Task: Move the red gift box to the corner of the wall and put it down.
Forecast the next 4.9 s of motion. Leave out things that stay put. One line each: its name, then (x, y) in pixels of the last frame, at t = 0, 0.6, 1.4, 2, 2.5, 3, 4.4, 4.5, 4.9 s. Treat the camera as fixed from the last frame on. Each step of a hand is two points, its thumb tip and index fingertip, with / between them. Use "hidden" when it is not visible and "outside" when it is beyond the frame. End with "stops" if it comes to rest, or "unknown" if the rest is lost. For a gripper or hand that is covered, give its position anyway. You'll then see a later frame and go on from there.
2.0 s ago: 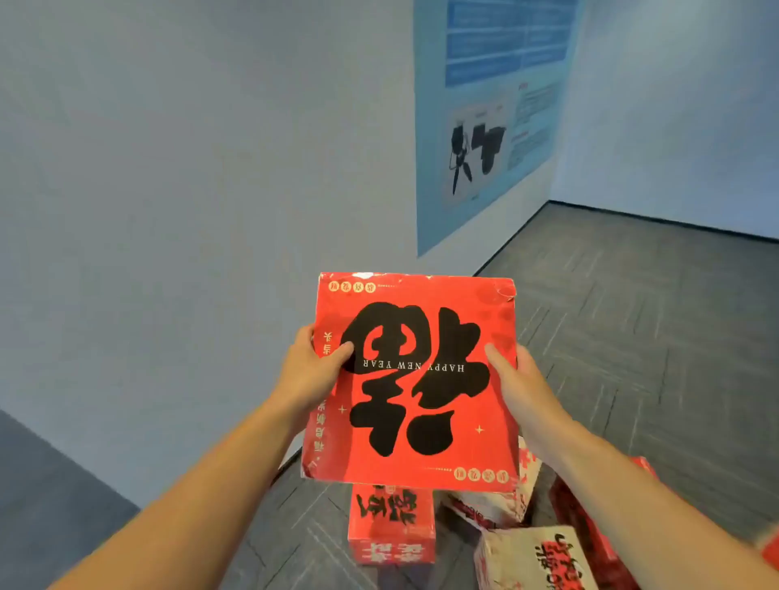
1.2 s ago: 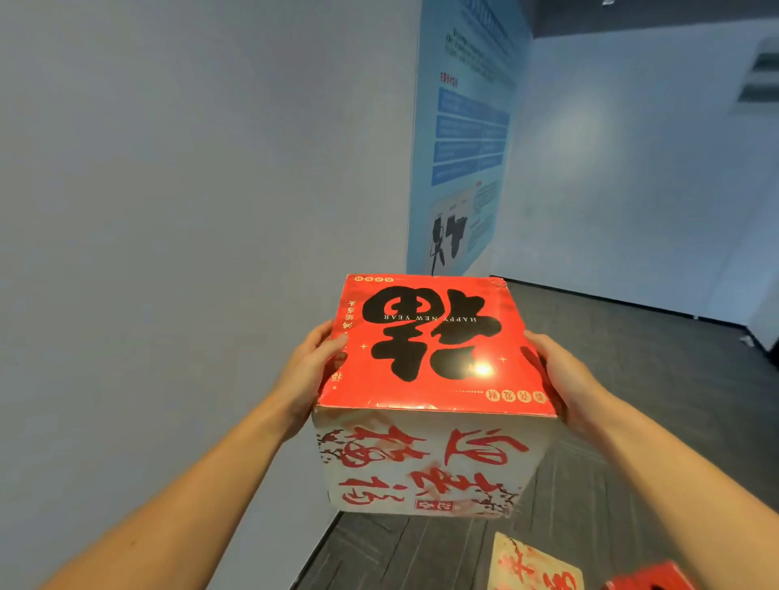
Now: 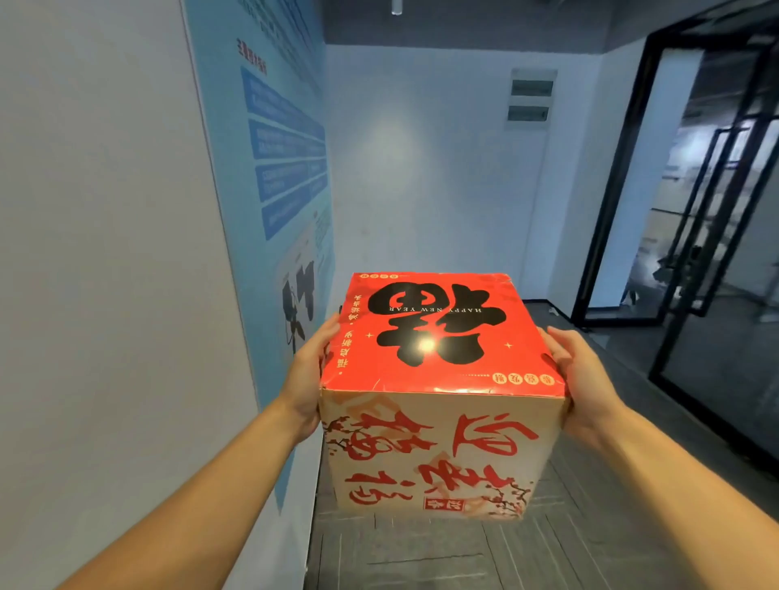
red gift box with large black 福 character: (438, 389) (424, 260) (408, 214) (406, 201) (394, 205) (385, 217) (376, 293) stops
left hand: (338, 321)/(365, 317) (378, 230)/(389, 234) (382, 198)/(389, 198) (386, 189)/(390, 189) (379, 195)/(379, 197) (372, 209)/(370, 210) (364, 292)/(364, 290) stops
right hand: (542, 332)/(520, 351) (470, 236)/(457, 242) (434, 200)/(428, 206) (425, 192)/(420, 194) (409, 199)/(407, 198) (398, 213)/(396, 213) (389, 294)/(388, 290) (389, 293)/(388, 290) (386, 288)/(388, 289)

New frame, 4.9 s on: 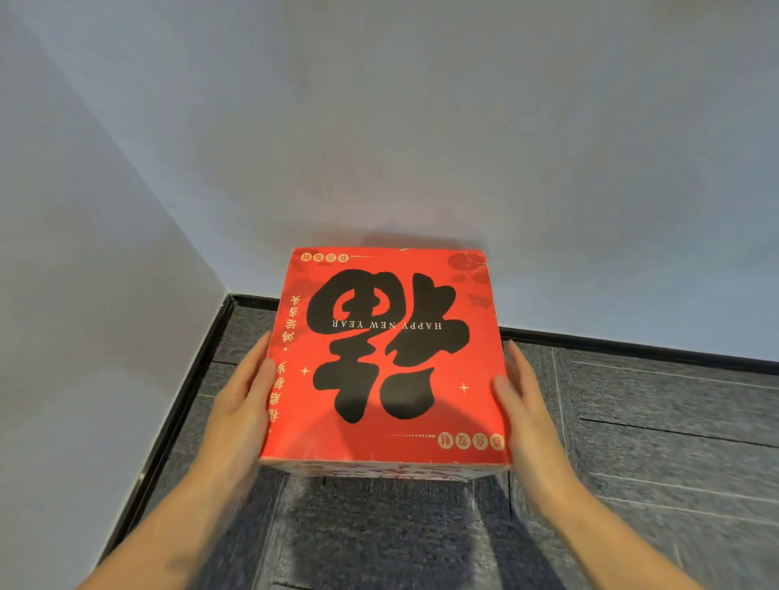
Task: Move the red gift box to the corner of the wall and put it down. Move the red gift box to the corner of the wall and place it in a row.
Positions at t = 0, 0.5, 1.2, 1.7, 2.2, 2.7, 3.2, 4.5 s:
red gift box with large black 福 character: (386, 361) (382, 351) (475, 246) (475, 246) hidden hidden hidden hidden
left hand: (265, 356)/(269, 330) (275, 366)/(288, 361) unknown
right hand: (493, 364)/(506, 339) (484, 379)/(466, 367) unknown

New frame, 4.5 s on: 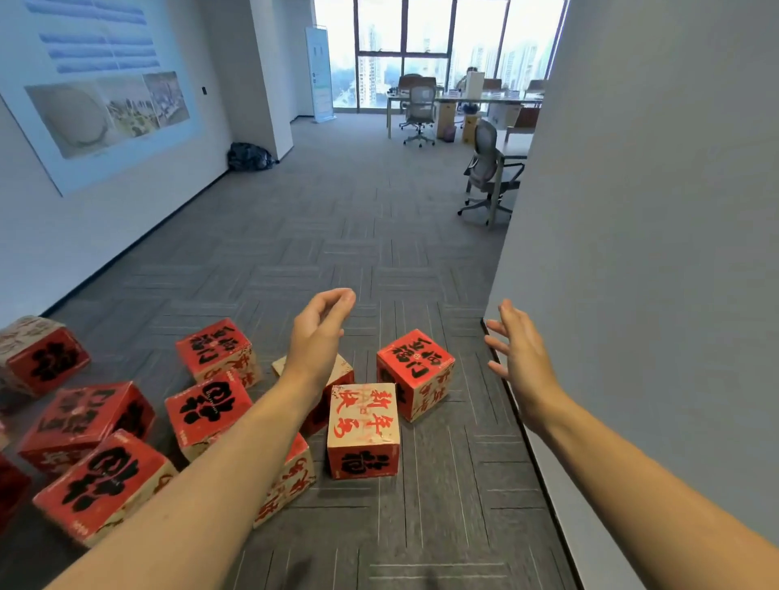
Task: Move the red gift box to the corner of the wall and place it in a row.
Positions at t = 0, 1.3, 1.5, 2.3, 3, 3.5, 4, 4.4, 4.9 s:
red gift box with black 五福临门 lettering: (415, 373) (415, 373) (415, 373) (416, 373) (396, 276) (362, 124) (319, 83) (301, 160) (416, 406)
left hand: (349, 293)/(354, 288) (405, 227)/(406, 227) (403, 247)/(402, 248) (393, 357)/(389, 362) (375, 265)/(376, 264) (326, 91)/(335, 99) (293, 44)/(299, 42) (327, 104)/(320, 96) unknown
right hand: (505, 302)/(495, 305) (450, 209)/(449, 213) (443, 219)/(440, 228) (426, 330)/(430, 339) (416, 238)/(416, 252) (398, 79)/(386, 99) (340, 54)/(345, 53) (297, 82)/(315, 93) (294, 97)/(362, 146)

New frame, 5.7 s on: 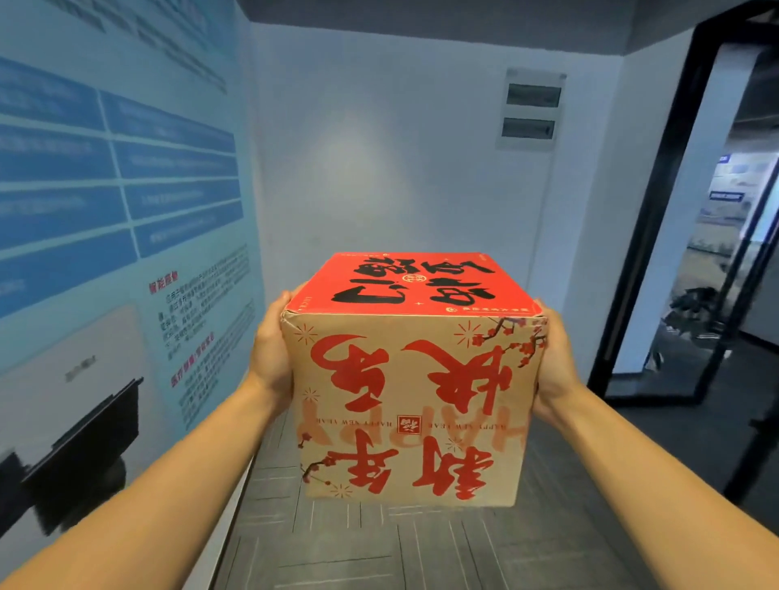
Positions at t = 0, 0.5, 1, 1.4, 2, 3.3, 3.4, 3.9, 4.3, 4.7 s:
red gift box with black 五福临门 lettering: (413, 375) (402, 279) (409, 248) (401, 231) (385, 228) (372, 297) (371, 310) (368, 346) (367, 354) (364, 354)
left hand: (287, 295)/(333, 294) (332, 241)/(354, 243) (363, 221)/(376, 222) (362, 213)/(372, 212) (357, 217)/(363, 217) (351, 305)/(352, 299) (351, 319)/(352, 312) (349, 355)/(350, 348) (352, 363)/(347, 360) (348, 366)/(346, 369)
right hand: (530, 300)/(491, 325) (465, 242)/(441, 252) (454, 223)/(434, 229) (435, 213)/(419, 218) (411, 215)/(399, 219) (391, 299)/(387, 296) (391, 312)/(387, 308) (386, 348)/(381, 344) (383, 355)/(382, 353) (381, 360)/(378, 360)

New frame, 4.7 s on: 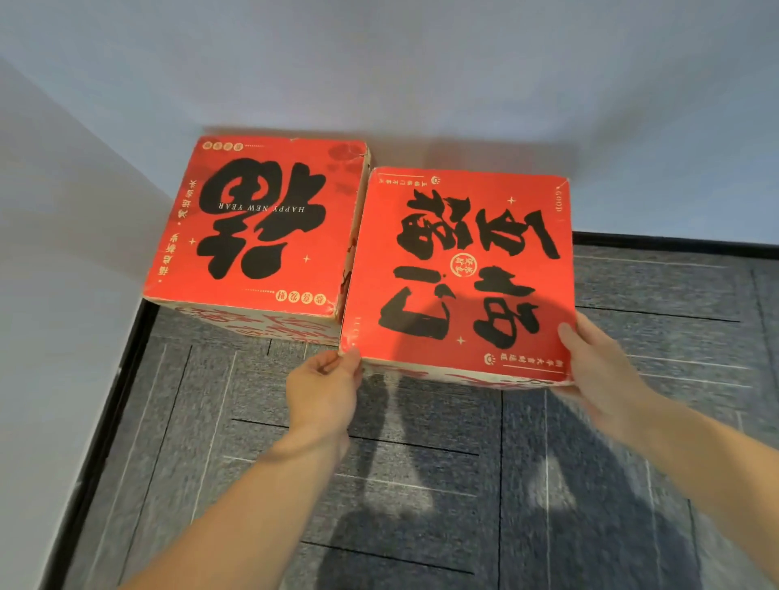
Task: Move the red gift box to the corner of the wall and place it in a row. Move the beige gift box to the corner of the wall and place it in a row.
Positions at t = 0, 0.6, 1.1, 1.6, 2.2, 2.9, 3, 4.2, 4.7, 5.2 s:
red gift box with black 五福临门 lettering: (463, 275) (452, 251) (452, 249) outside outside hidden hidden hidden hidden hidden
left hand: (358, 355)/(354, 360) (351, 321)/(349, 325) (338, 296)/(344, 324) unknown
right hand: (563, 325)/(542, 310) (550, 292)/(527, 281) (554, 276)/(577, 261) unknown

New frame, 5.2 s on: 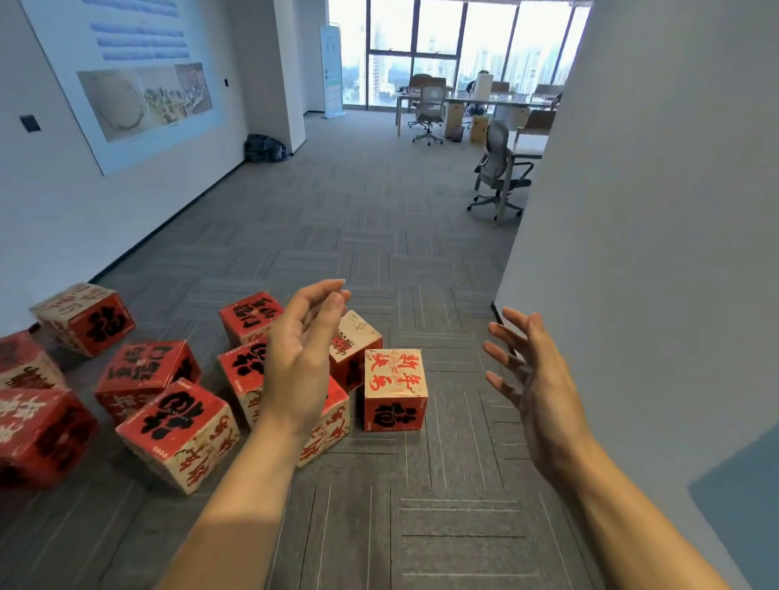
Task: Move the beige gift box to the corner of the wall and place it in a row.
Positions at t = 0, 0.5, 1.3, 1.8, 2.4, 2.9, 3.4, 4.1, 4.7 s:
beige gift box with red 新年快乐 lettering: (394, 388) (394, 388) (394, 388) (394, 388) (394, 388) (388, 384) (373, 310) (369, 129) (450, 203)
left hand: (336, 297)/(345, 283) (413, 186)/(411, 184) (371, 189)/(363, 194) (373, 270)/(369, 273) (379, 372)/(375, 383) (387, 382)/(386, 385) (377, 298)/(373, 302) (393, 81)/(381, 94) (651, 128)/(584, 132)
right hand: (533, 317)/(500, 307) (513, 192)/(495, 208) (415, 164)/(404, 176) (380, 223)/(372, 235) (376, 328)/(376, 336) (381, 345)/(383, 353) (371, 260)/(367, 274) (359, 68)/(351, 92) (373, 47)/(371, 98)

